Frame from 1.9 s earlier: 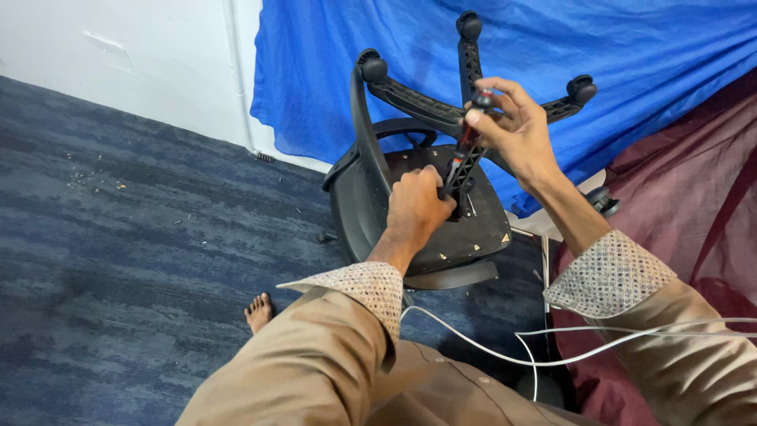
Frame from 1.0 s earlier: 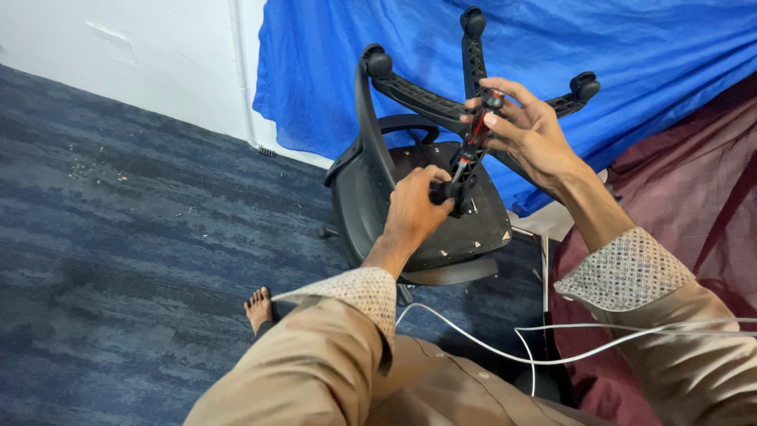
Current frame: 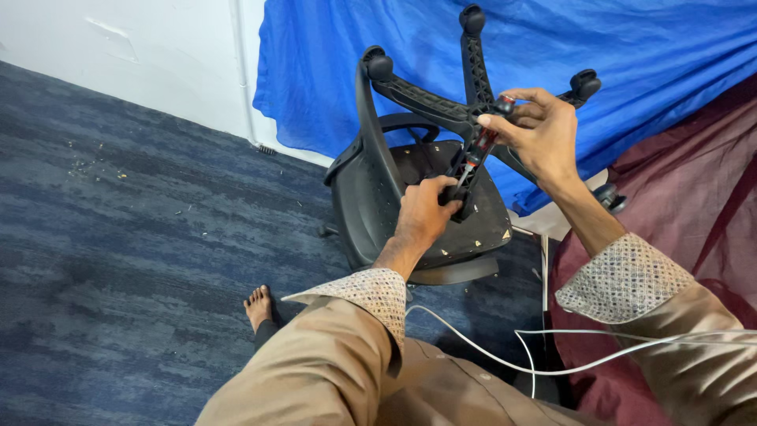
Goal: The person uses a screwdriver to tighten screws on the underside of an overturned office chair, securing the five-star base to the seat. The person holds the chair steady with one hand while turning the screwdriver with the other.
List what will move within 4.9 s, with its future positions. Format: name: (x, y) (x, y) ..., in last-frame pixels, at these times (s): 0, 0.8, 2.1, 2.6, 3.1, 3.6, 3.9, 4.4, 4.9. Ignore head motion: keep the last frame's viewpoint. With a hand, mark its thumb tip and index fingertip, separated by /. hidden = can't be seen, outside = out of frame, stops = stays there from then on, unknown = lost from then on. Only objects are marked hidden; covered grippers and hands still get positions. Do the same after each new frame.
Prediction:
left hand: (458, 203)/(454, 181) (461, 204)/(454, 183) (462, 210)/(459, 190) (465, 213)/(461, 191) (470, 206)/(461, 192) (467, 194)/(468, 178) (474, 191)/(464, 185) (467, 202)/(466, 187) (467, 202)/(467, 186)
right hand: (485, 118)/(500, 98) (493, 120)/(483, 98) (502, 133)/(492, 101) (500, 125)/(496, 102) (489, 125)/(493, 111) (490, 134)/(502, 120) (499, 131)/(496, 100) (505, 133)/(503, 104) (507, 120)/(502, 99)

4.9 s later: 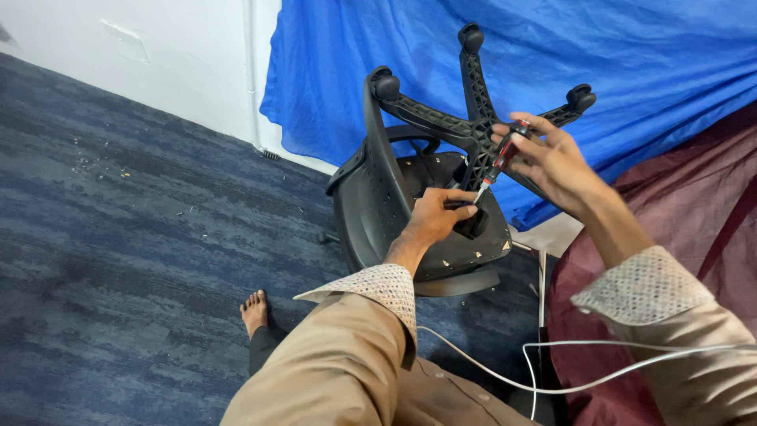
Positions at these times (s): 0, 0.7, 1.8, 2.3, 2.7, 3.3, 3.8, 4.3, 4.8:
left hand: (472, 212)/(472, 196) (472, 215)/(473, 192) (476, 213)/(472, 183) (477, 210)/(470, 176) (477, 212)/(476, 191) (477, 210)/(475, 189) (475, 215)/(474, 198) (479, 214)/(476, 190) (481, 213)/(481, 194)
right hand: (516, 135)/(510, 114) (513, 144)/(512, 114) (509, 143)/(509, 121) (513, 147)/(510, 114) (507, 136)/(504, 112) (518, 145)/(510, 111) (511, 141)/(507, 116) (505, 140)/(504, 116) (495, 145)/(512, 124)

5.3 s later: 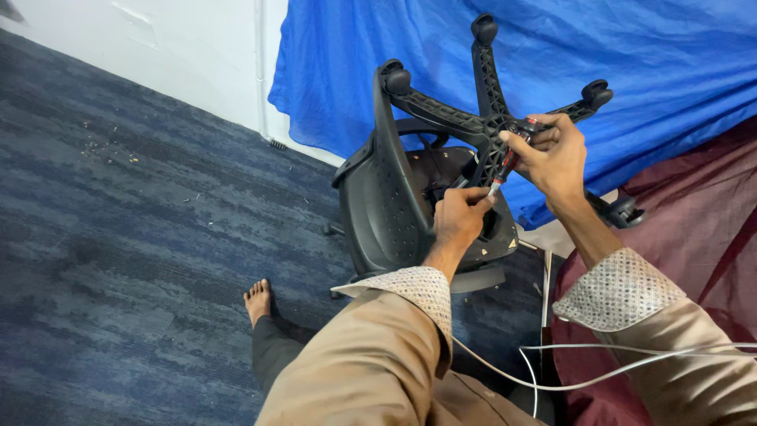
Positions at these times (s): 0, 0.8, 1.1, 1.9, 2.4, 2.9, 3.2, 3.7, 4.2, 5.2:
left hand: (494, 195)/(488, 187) (522, 175)/(506, 173) (520, 171)/(514, 179) (513, 163)/(510, 175) (502, 164)/(498, 171) (515, 175)/(503, 171) (523, 167)/(515, 162) (522, 175)/(515, 175) (516, 181)/(506, 174) (526, 191)/(503, 179)
right hand: (507, 136)/(530, 124) (526, 131)/(535, 123) (534, 141)/(528, 125) (514, 156)/(507, 117) (514, 144)/(501, 119) (497, 143)/(502, 118) (520, 143)/(517, 123) (524, 148)/(512, 120) (524, 150)/(509, 127) (504, 156)/(522, 128)

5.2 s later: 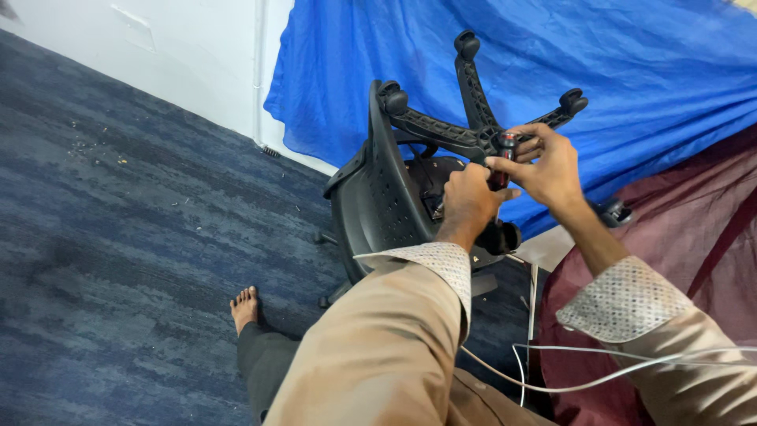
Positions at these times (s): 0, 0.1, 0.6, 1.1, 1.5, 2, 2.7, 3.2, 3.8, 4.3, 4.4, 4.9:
red and black screwdriver: (502, 174) (498, 172) (524, 174) (528, 178) (529, 181) (524, 179) (521, 177) (518, 178) (521, 178) (526, 181) (523, 178) (524, 185)
left hand: (516, 196)/(493, 185) (513, 190)/(490, 178) (526, 195)/(509, 183) (527, 200)/(514, 185) (532, 202)/(516, 193) (527, 199)/(510, 190) (522, 202)/(507, 195) (527, 201)/(510, 189) (529, 200)/(510, 188) (527, 205)/(506, 185) (524, 201)/(507, 182) (525, 208)/(504, 189)
right hand: (495, 162)/(512, 136) (491, 159)/(511, 134) (523, 156)/(545, 140) (534, 162)/(533, 139) (534, 155)/(531, 141) (523, 162)/(551, 152) (529, 159)/(526, 141) (519, 162)/(543, 142) (518, 159)/(548, 142) (523, 165)/(555, 155) (527, 161)/(535, 141) (524, 163)/(546, 162)

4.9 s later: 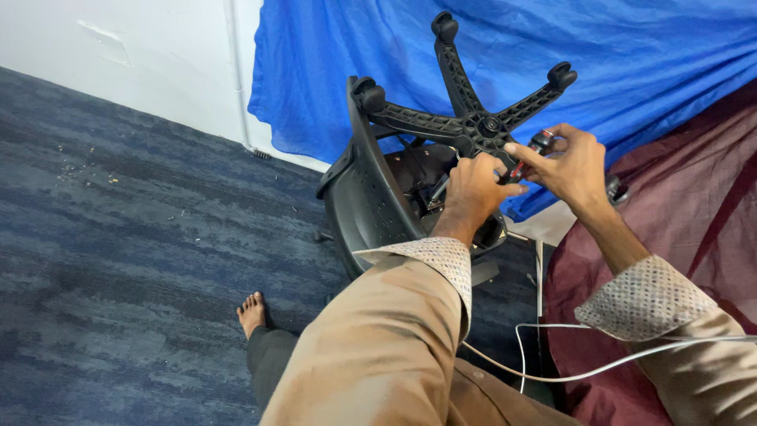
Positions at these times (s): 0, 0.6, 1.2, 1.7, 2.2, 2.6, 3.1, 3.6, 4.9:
red and black screwdriver: (517, 172) (513, 171) (501, 166) (512, 165) (520, 165) (522, 169) (517, 168) (509, 168) (507, 163)
right hand: (514, 150)/(538, 146) (510, 153)/(536, 135) (510, 153)/(518, 127) (511, 144)/(521, 125) (521, 142)/(516, 131) (529, 146)/(520, 125) (516, 139)/(514, 131) (505, 149)/(536, 137) (520, 130)/(506, 124)

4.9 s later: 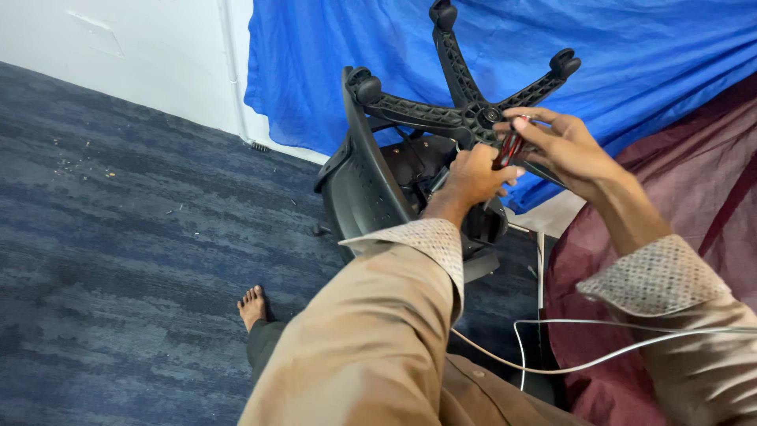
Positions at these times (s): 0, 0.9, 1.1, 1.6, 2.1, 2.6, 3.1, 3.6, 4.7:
red and black screwdriver: (505, 155) (504, 153) (510, 152) (507, 156) (511, 158) (510, 152) (518, 165) (603, 122) (466, 153)
black five-star chair base with casters: (479, 120) (479, 121) (476, 121) (477, 122) (481, 124) (476, 122) (476, 120) (468, 117) (467, 130)
left hand: (519, 174)/(506, 178) (519, 166)/(490, 160) (530, 156)/(510, 164) (521, 166)/(499, 161) (529, 162)/(510, 164) (529, 183)/(511, 180) (531, 187)/(508, 159) (459, 213)/(459, 190) (407, 189)/(403, 165)
right hand: (518, 122)/(504, 115) (501, 138)/(498, 118) (499, 138)/(525, 129) (509, 144)/(530, 131) (510, 140)/(535, 130) (515, 142)/(519, 129) (532, 140)/(532, 125) (635, 92)/(649, 74) (476, 130)/(484, 110)

